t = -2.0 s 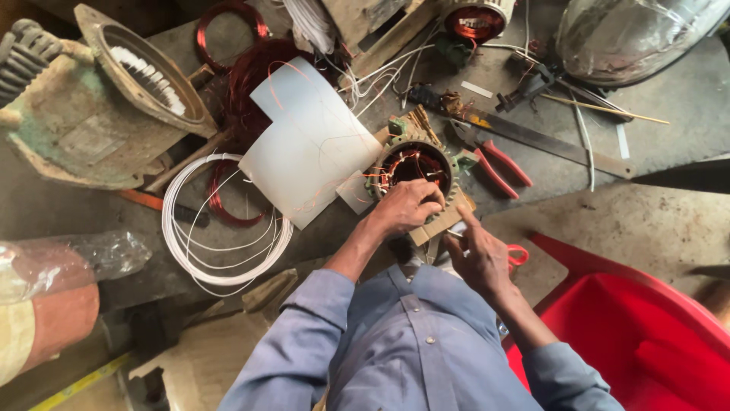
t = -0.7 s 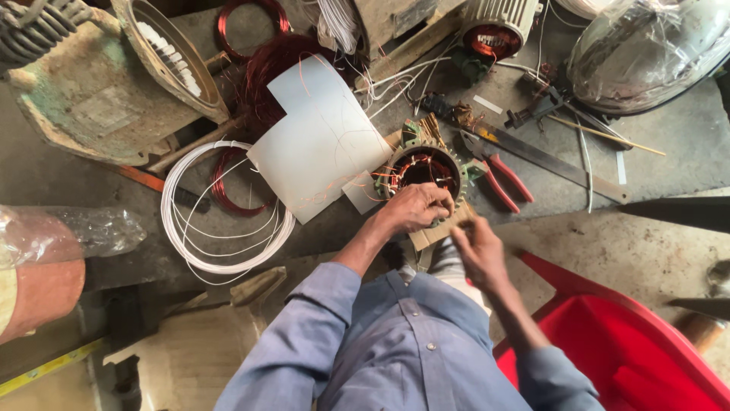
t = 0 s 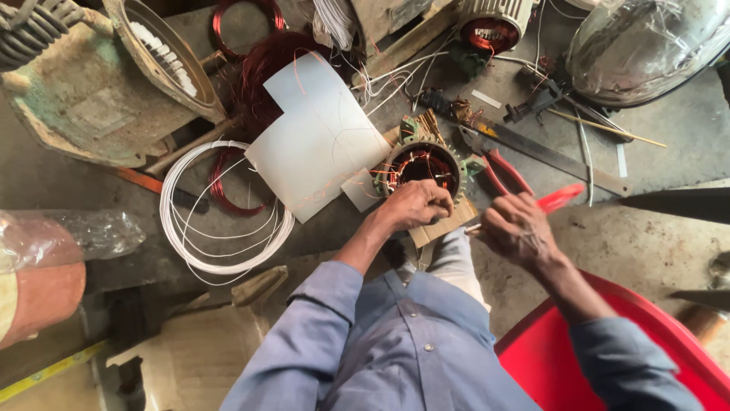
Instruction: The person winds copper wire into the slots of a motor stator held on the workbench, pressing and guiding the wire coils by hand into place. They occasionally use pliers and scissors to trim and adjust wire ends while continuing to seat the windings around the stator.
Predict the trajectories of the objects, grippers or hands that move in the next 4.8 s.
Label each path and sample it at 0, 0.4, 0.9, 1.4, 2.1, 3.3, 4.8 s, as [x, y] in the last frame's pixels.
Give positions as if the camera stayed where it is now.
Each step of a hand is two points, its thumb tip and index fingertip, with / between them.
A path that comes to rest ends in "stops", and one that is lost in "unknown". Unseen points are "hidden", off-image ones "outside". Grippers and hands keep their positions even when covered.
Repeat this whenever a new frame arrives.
red-handled scissors: [529, 210] [543, 197] [450, 266] [444, 271] [476, 264] [517, 165] [449, 258]
right hand: [468, 234]/[490, 222] [482, 235]/[486, 219] [446, 233]/[449, 210] [447, 232]/[447, 216] [474, 226]/[471, 226] [461, 226]/[470, 209] [454, 216]/[451, 211]

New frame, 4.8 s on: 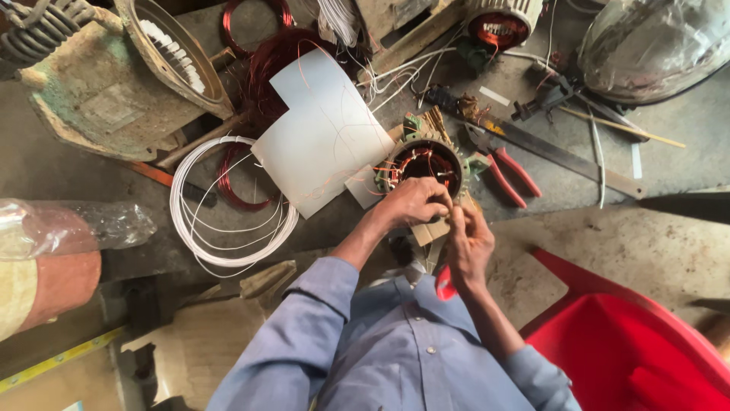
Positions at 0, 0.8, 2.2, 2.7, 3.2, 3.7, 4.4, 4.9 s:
red-handled scissors: [452, 258] [480, 264] [504, 241] [509, 227] [473, 289] [485, 258] [530, 183] [547, 229]
right hand: [459, 215]/[456, 211] [481, 210]/[469, 224] [453, 212]/[468, 221] [456, 222]/[464, 212] [486, 237]/[469, 242] [457, 215]/[462, 220] [473, 224]/[479, 213] [490, 239]/[490, 227]

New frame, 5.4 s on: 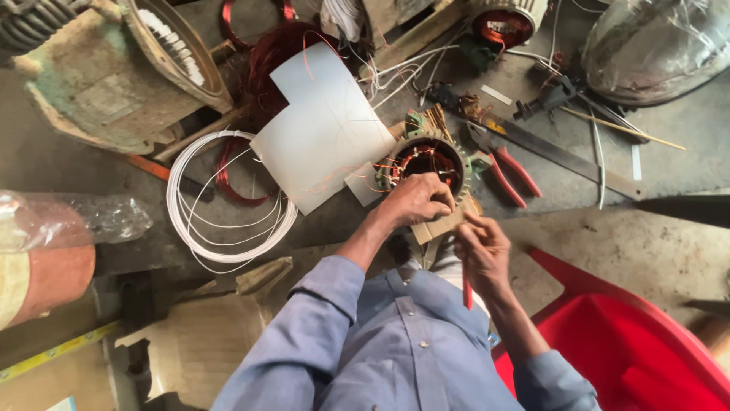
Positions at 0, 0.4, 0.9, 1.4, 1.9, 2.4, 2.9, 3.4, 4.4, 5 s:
red-handled scissors: [468, 267] [447, 268] [453, 260] [494, 237] [532, 178] [462, 265] [469, 279] [482, 272] [524, 201] [483, 290]
right hand: [465, 228]/[468, 212] [459, 224]/[463, 210] [453, 207]/[451, 201] [451, 220]/[461, 209] [471, 224]/[468, 210] [453, 228]/[454, 210] [465, 229]/[470, 219] [481, 223]/[481, 219] [452, 225]/[467, 213] [500, 258]/[476, 253]

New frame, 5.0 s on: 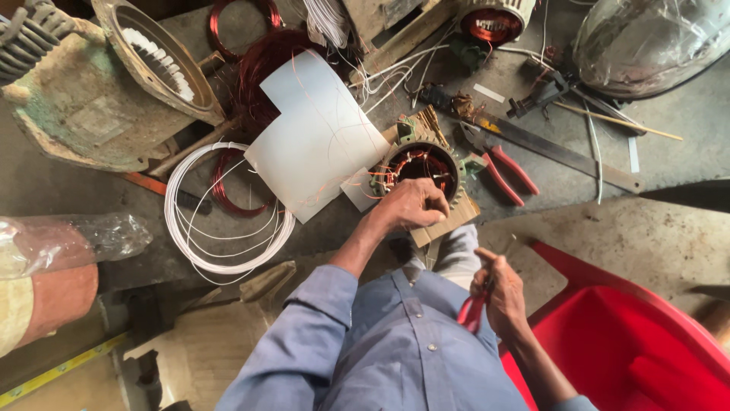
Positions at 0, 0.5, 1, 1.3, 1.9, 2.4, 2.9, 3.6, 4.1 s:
red-handled scissors: [484, 290] [491, 251] [466, 253] [517, 230] [466, 246] [501, 235] [486, 265] [470, 268] [533, 196]
right hand: [499, 257]/[476, 253] [455, 227]/[471, 215] [454, 221]/[455, 218] [476, 231]/[460, 214] [458, 207]/[461, 220] [471, 228]/[460, 210] [478, 219]/[469, 230] [471, 217]/[459, 234] [470, 231]/[491, 212]

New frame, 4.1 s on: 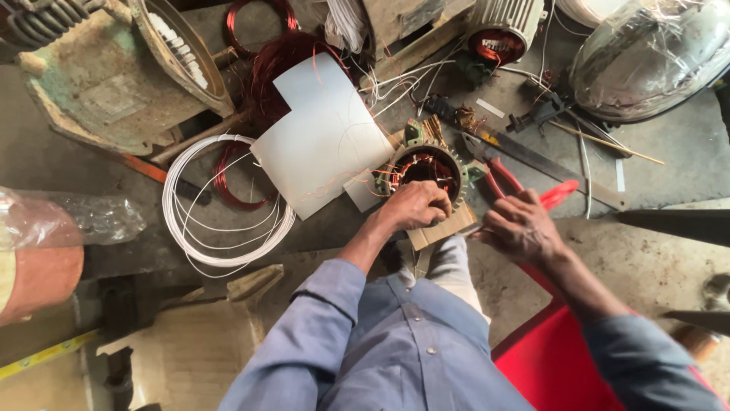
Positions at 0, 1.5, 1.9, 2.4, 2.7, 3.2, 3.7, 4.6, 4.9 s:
red-handled scissors: [528, 208] [463, 287] [446, 259] [501, 234] [540, 268] [530, 226] [448, 158] [505, 199] [496, 212]
left hand: [441, 219]/[446, 213] [438, 218]/[444, 214] [441, 218]/[444, 212] [439, 218]/[446, 213] [438, 216]/[445, 214] [453, 187]/[446, 170] [425, 199]/[433, 193] [457, 185]/[459, 177] [465, 188]/[465, 180]
right hand: [467, 238]/[488, 221] [463, 242]/[469, 225] [451, 220]/[455, 213] [449, 229]/[461, 226] [540, 252]/[540, 253] [529, 205]/[514, 199] [424, 140]/[432, 140] [460, 200]/[477, 197] [479, 189]/[486, 207]

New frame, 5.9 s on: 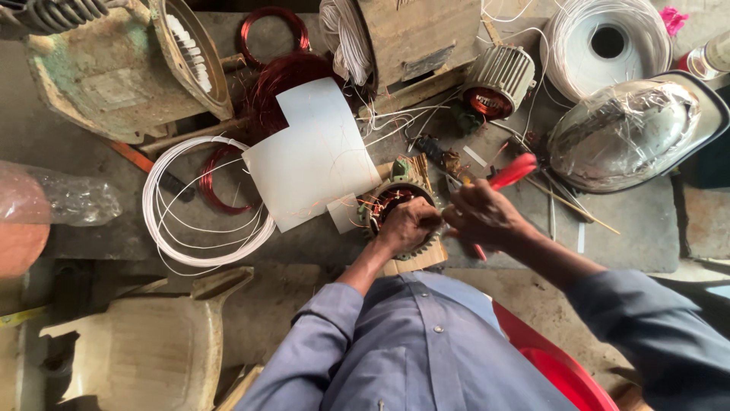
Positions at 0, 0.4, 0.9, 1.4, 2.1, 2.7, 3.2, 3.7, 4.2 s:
red-handled scissors: [490, 186] [521, 256] [461, 288] [505, 246] [478, 264] [479, 251] [468, 251] [458, 268] [476, 250]
right hand: [452, 237]/[459, 214] [469, 248]/[480, 248] [475, 237]/[464, 263] [460, 242]/[476, 233] [452, 256]/[460, 229] [444, 242]/[447, 212] [438, 236]/[445, 240] [443, 235]/[448, 246] [446, 235]/[448, 236]

